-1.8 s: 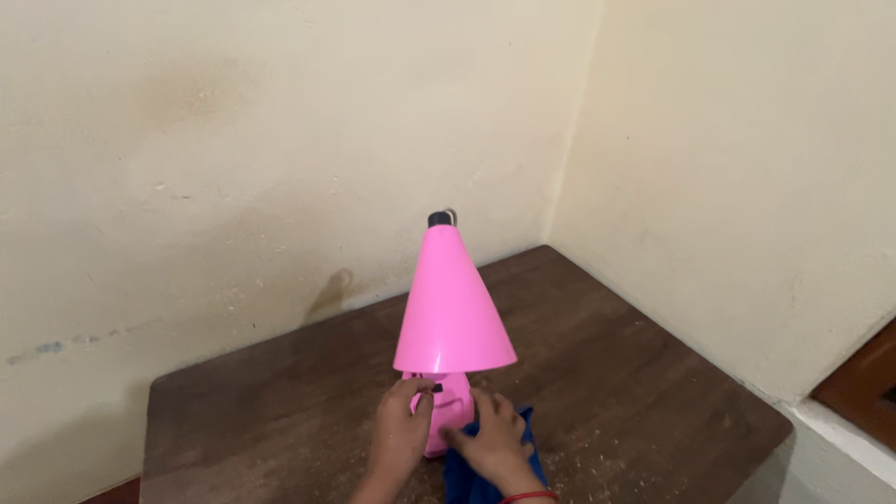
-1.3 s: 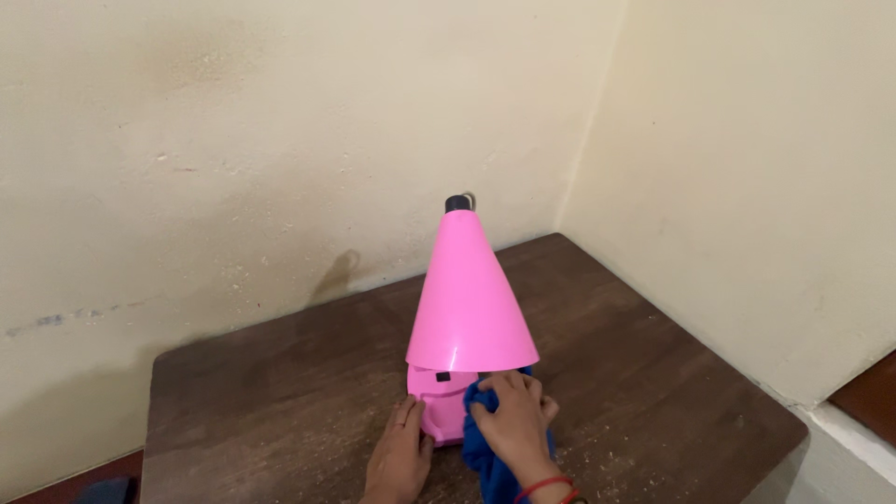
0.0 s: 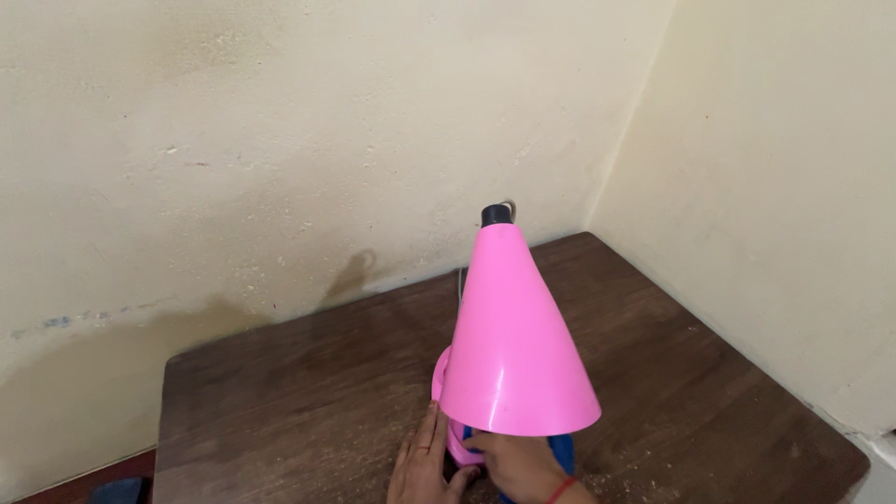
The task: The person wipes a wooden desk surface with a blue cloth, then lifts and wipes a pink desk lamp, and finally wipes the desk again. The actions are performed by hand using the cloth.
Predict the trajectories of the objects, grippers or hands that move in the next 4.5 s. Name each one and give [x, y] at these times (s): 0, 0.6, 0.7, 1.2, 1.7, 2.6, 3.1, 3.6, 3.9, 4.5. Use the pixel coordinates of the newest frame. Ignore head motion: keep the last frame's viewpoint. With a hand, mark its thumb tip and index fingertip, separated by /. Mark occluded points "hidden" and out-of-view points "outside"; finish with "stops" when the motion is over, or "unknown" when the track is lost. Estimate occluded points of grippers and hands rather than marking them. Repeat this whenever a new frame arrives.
blue cloth: [539, 455] [543, 467] [534, 464] [567, 466] [571, 464] [564, 463] [559, 458] [555, 459] [538, 474] [473, 460]
left hand: [474, 474]/[440, 401] [474, 470]/[441, 399] [471, 471]/[441, 401] [471, 472]/[440, 403] [473, 468]/[440, 402] [468, 469]/[439, 402] [472, 470]/[440, 402] [471, 470]/[426, 399] [473, 471]/[428, 400] [451, 459]/[411, 404]
right hand: [486, 451]/[467, 439] [485, 414]/[482, 409] [474, 401]/[474, 393] [492, 428]/[494, 411] [484, 475]/[485, 414] [474, 468]/[467, 428] [487, 455]/[470, 440] [483, 453]/[464, 427] [508, 429]/[499, 412] [450, 436]/[443, 427]

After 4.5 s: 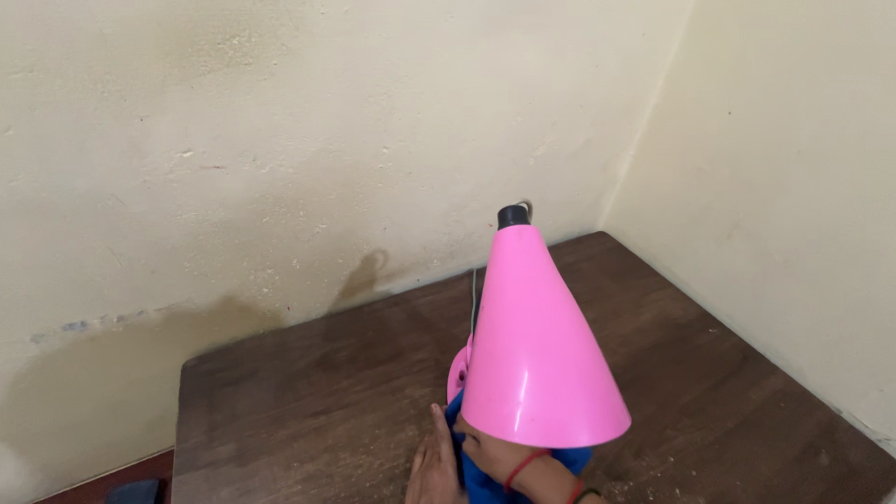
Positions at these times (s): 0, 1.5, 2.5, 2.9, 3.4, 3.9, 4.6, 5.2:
blue cloth: [493, 465] [608, 478] [544, 460] [536, 465] [522, 463] [540, 447] [524, 456] [519, 459]
left hand: [469, 463]/[429, 407] [483, 475]/[504, 437] [481, 471]/[502, 442] [481, 470]/[484, 436] [487, 467]/[483, 432] [484, 460]/[471, 433] [491, 472]/[482, 444] [493, 469]/[488, 444]
right hand: [468, 440]/[461, 430] [530, 461]/[522, 438] [529, 391]/[531, 370] [518, 387]/[521, 364] [510, 373]/[516, 350] [474, 405]/[471, 403] [502, 377]/[506, 352] [514, 383]/[511, 354]

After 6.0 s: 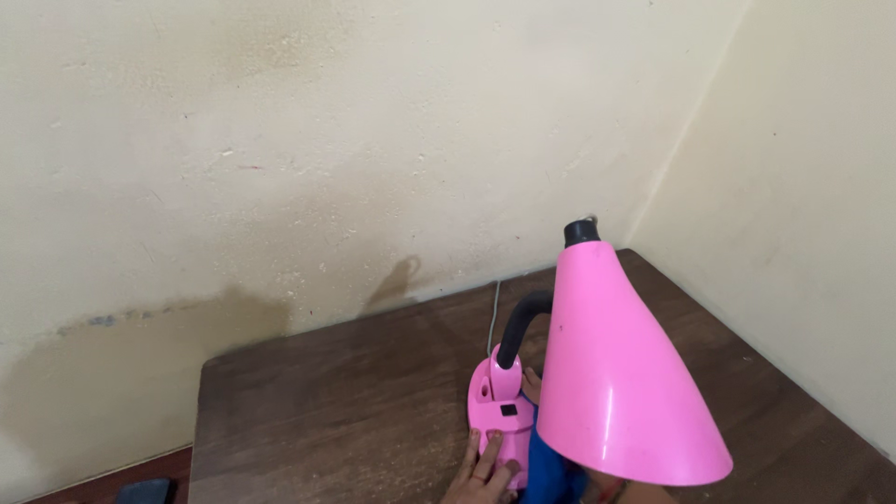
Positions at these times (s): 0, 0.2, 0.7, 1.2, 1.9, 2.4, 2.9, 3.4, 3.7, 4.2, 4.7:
blue cloth: [549, 469] [549, 476] [549, 471] [626, 482] [480, 480] [432, 464] [447, 429] [447, 428] [442, 441] [410, 425] [400, 458]
left hand: [512, 489]/[514, 466] [512, 487]/[510, 464] [512, 487]/[512, 467] [513, 493]/[514, 466] [456, 443]/[455, 437] [413, 382]/[420, 393] [455, 346]/[453, 338] [475, 371]/[486, 360] [465, 402]/[482, 376] [464, 395]/[485, 366] [478, 455]/[493, 424]
right hand: [564, 398]/[556, 363] [566, 427]/[552, 388] [558, 374]/[543, 336] outside/[547, 465] [521, 436]/[511, 425] [485, 440]/[501, 399] [489, 463]/[498, 408] [487, 455]/[501, 409] [490, 460]/[503, 412] [489, 457]/[504, 413] [489, 463]/[503, 404]

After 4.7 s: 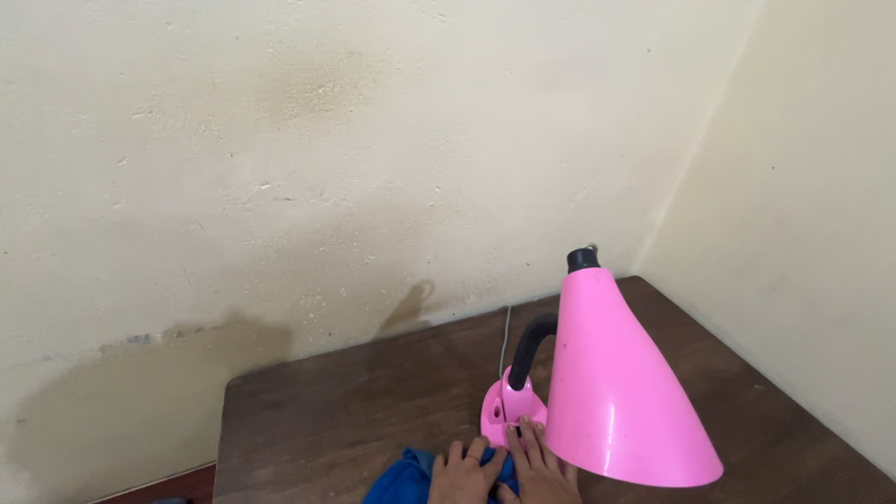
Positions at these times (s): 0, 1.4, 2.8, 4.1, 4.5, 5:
blue cloth: [413, 479] [518, 467] [508, 474] [518, 458] [519, 463] [510, 462]
left hand: [490, 476]/[505, 445] [489, 474]/[497, 436] [489, 480]/[490, 430] [497, 465]/[504, 435] stops
right hand: [501, 485]/[515, 426] [525, 420]/[520, 396] [524, 450]/[503, 432] [545, 454]/[535, 432] [547, 453]/[541, 434] [528, 453]/[524, 442]

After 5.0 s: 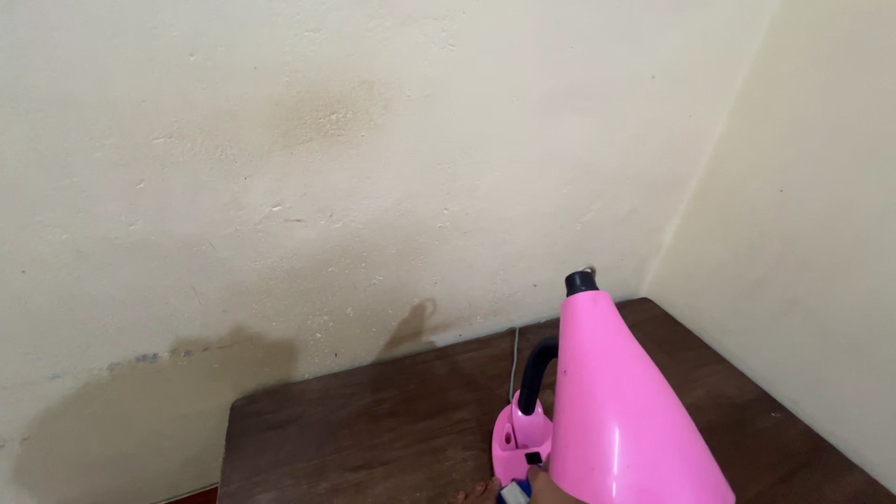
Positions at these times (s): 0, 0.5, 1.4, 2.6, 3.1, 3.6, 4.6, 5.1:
blue cloth: [514, 491] [519, 497] outside outside outside outside outside [562, 496]
left hand: [503, 500]/[510, 466] [504, 501]/[511, 465] outside/[505, 463] outside/[506, 471] outside/[507, 467] outside/[505, 469] outside/[508, 468] outside/[504, 469]
right hand: [533, 483]/[529, 471] outside/[508, 491] [549, 489]/[528, 468] outside/[569, 497] outside/[519, 484] outside/[557, 475] [572, 478]/[556, 476] [562, 487]/[551, 471]

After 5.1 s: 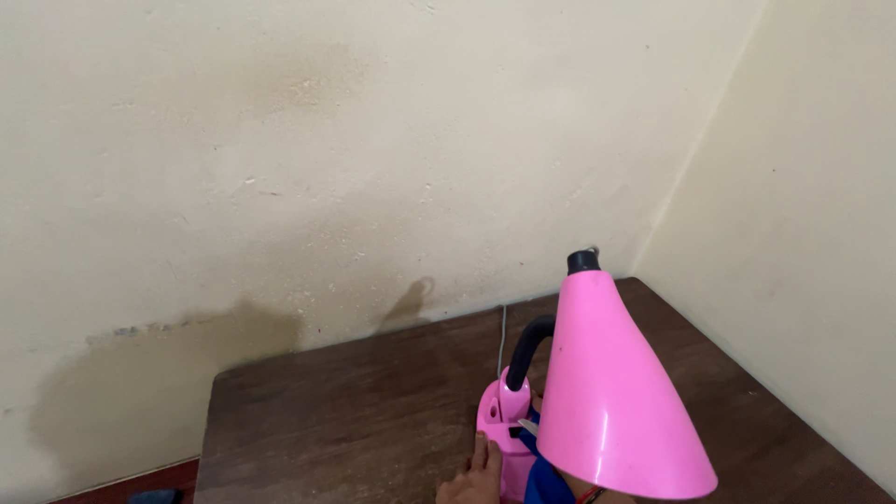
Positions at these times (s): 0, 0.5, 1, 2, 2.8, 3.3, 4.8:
blue cloth: [543, 469] [547, 486] [632, 464] [673, 458] [676, 478] [679, 478] [674, 470]
left hand: [498, 495]/[487, 444] outside/[485, 436] [490, 355]/[497, 350] [585, 350]/[585, 309] [586, 346]/[581, 305] stops
right hand: [543, 460]/[532, 445] [554, 485]/[542, 461] [679, 433]/[662, 408] [630, 340]/[598, 336] [633, 348]/[601, 343] [611, 304]/[591, 302] [614, 303]/[598, 310]

